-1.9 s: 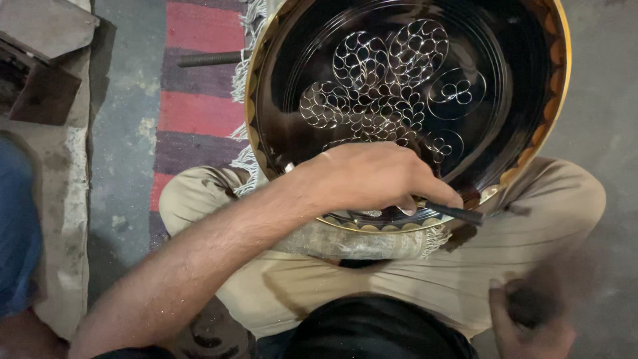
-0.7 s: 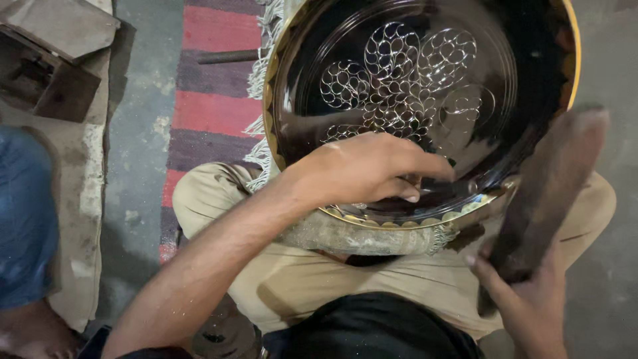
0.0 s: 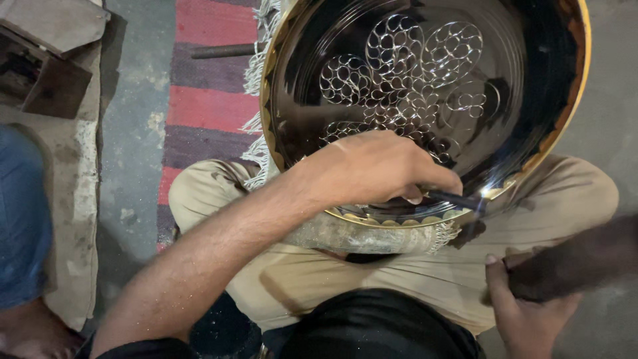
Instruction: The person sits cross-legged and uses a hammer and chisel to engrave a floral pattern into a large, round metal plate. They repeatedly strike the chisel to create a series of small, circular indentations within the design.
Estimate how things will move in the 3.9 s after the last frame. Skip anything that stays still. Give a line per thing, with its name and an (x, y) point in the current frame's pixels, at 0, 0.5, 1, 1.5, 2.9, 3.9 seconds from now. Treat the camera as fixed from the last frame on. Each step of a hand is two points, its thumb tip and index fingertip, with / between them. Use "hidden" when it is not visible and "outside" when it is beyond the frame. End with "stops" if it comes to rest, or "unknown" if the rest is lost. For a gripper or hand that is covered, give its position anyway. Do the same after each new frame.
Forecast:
metal chisel: (454, 199) (433, 173) (364, 157) (360, 170) (460, 169) (455, 162)
wooden mallet stick: (573, 262) (563, 212) (529, 177) (509, 82) (584, 197) (627, 173)
left hand: (423, 200)/(466, 188) (407, 189)/(431, 156) (385, 172)/(364, 145) (390, 174)/(362, 155) (432, 189)/(473, 149) (424, 181)/(451, 142)
right hand: (490, 256)/(519, 261) (522, 250)/(540, 239) (561, 218)/(569, 176) (537, 131)/(537, 100) (543, 251)/(582, 238) (570, 211)/(563, 206)

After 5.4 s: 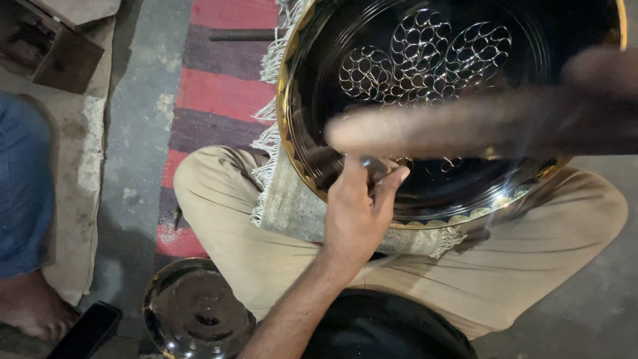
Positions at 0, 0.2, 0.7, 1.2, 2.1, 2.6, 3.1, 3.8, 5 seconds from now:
metal chisel: (375, 168) (387, 162) (425, 162) (374, 142) (450, 166) (444, 161) (395, 138) (345, 155) (361, 140)
wooden mallet stick: (478, 125) (489, 119) (540, 154) (591, 141) (539, 206) (588, 228) (531, 127) (478, 98) (458, 73)
left hand: (403, 172)/(382, 159) (408, 172)/(389, 159) (430, 180)/(444, 144) (383, 166)/(372, 120) (415, 179)/(455, 150) (415, 170)/(453, 142) (399, 158)/(405, 122) (375, 159)/(347, 151) (381, 152)/(365, 132)
right hand: (541, 105)/(541, 74) (547, 109)/(548, 76) (518, 119)/(521, 81) (523, 208)/(570, 176) (498, 253)/(532, 242) (520, 233)/(568, 209) (560, 173)/(560, 153) (539, 111)/(513, 51) (530, 120)/(510, 67)

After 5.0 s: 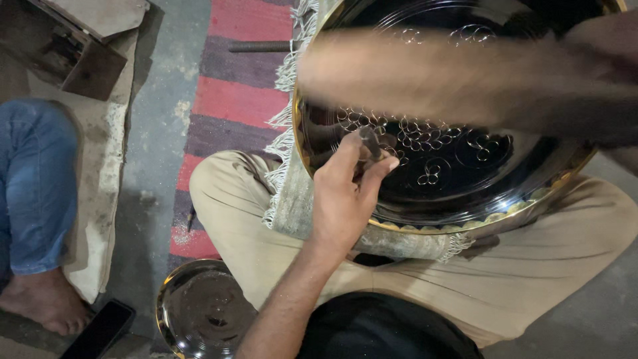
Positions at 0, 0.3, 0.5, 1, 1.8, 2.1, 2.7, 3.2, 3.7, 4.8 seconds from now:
metal chisel: (371, 146) (396, 146) (421, 152) (456, 162) (447, 153) (430, 143) (369, 150) (359, 157) (366, 160) (387, 117)
wooden mallet stick: (469, 80) (505, 113) (536, 127) (578, 215) outside (560, 149) (506, 111) (443, 82) (484, 118) (629, 159)
left hand: (391, 158)/(375, 138) (401, 165)/(392, 129) (410, 174)/(420, 136) (427, 177)/(465, 143) (430, 172)/(459, 130) (416, 164)/(431, 127) (394, 159)/(373, 139) (391, 164)/(366, 155) (397, 165)/(375, 152) (398, 153)/(386, 103)
right hand: (543, 127)/(522, 74) (531, 118)/(519, 82) (525, 122)/(521, 101) (545, 266)/(573, 256) (573, 229)/(586, 232) (583, 202)/(590, 194) (555, 125)/(554, 103) (542, 112)/(535, 83) (552, 117)/(540, 78) (577, 168)/(599, 158)

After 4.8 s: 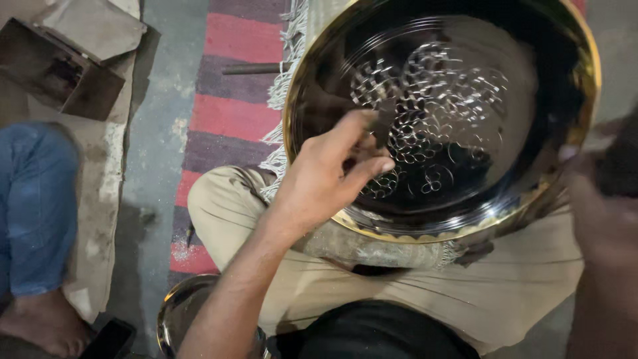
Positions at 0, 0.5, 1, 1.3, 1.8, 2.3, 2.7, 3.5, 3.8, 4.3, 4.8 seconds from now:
metal chisel: (380, 128) (473, 202) (468, 211) (460, 218) (470, 209) (467, 186) (427, 158) (439, 161) (439, 167) (464, 202) (455, 171)
wooden mallet stick: (620, 160) (558, 257) (572, 286) (545, 285) (526, 268) (600, 269) (636, 156) (537, 195) (533, 205) (539, 256) (534, 231)
left hand: (393, 162)/(379, 114) (426, 206)/(470, 188) (427, 209)/(472, 201) (425, 210)/(467, 213) (428, 208)/(473, 201) (426, 190)/(470, 170) (413, 177)/(423, 143) (416, 183)/(436, 149) (419, 186)/(444, 153) (423, 195)/(466, 187) (420, 184)/(456, 156)
right hand: (571, 170)/(591, 160) (493, 301)/(535, 278) (481, 293)/(535, 273) (474, 298)/(513, 291) (468, 288)/(520, 277) (518, 277)/(544, 273) (567, 233)/(576, 207) (546, 256)/(580, 203) (547, 264)/(577, 222) (507, 288)/(550, 267) (509, 276)/(567, 244)

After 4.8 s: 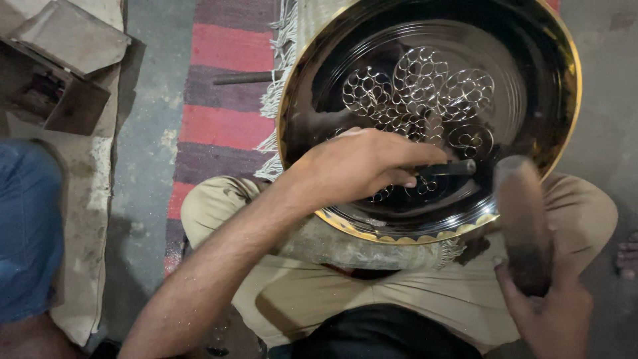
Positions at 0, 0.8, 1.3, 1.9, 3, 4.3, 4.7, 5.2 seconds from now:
metal chisel: (446, 170) (386, 155) (338, 171) (321, 170) (366, 147) (406, 142) (399, 145) (468, 159)
wooden mallet stick: (523, 224) (508, 126) (537, 127) (471, 172) (458, 93) (500, 106) (503, 85) (593, 208)
left hand: (412, 184)/(446, 155) (394, 168)/(383, 136) (360, 186)/(343, 166) (341, 195)/(327, 172) (395, 153)/(369, 146) (415, 159)/(408, 124) (412, 163)/(397, 130) (441, 174)/(478, 138)
right hand: (503, 270)/(555, 236) (567, 178)/(551, 143) (528, 196)/(561, 145) (445, 227)/(479, 187) (523, 126)/(504, 97) (512, 131)/(509, 102) (529, 144)/(528, 112) (525, 279)/(560, 252)

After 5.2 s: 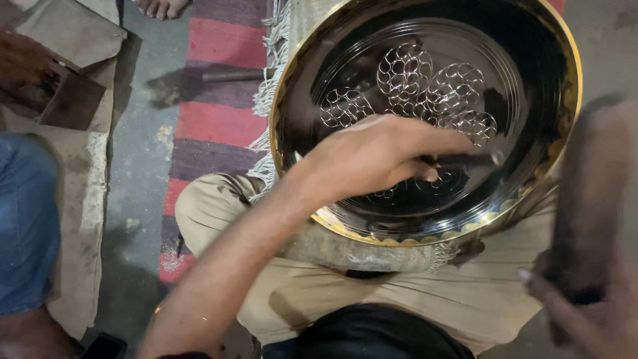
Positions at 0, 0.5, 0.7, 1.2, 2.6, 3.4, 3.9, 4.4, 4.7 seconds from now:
metal chisel: (467, 160) (479, 191) (477, 192) (448, 147) hidden (394, 126) (469, 188) (466, 175) (448, 162)
wooden mallet stick: (593, 209) (588, 269) (549, 242) (621, 146) (429, 159) (542, 175) (562, 252) (594, 242) (542, 195)
left hand: (440, 174)/(477, 138) (442, 170)/(479, 178) (446, 173)/(478, 178) (427, 167)/(445, 129) (381, 188)/(385, 173) (412, 157)/(395, 108) (430, 190)/(467, 175) (425, 176)/(465, 159) (419, 178)/(449, 145)
right hand: (522, 280)/(559, 253) (502, 267)/(557, 257) (500, 258)/(553, 250) (547, 206)/(558, 189) (508, 145)/(506, 120) (546, 204)/(551, 175) (497, 283)/(561, 264) (517, 255)/(560, 243) (555, 242)/(591, 220)

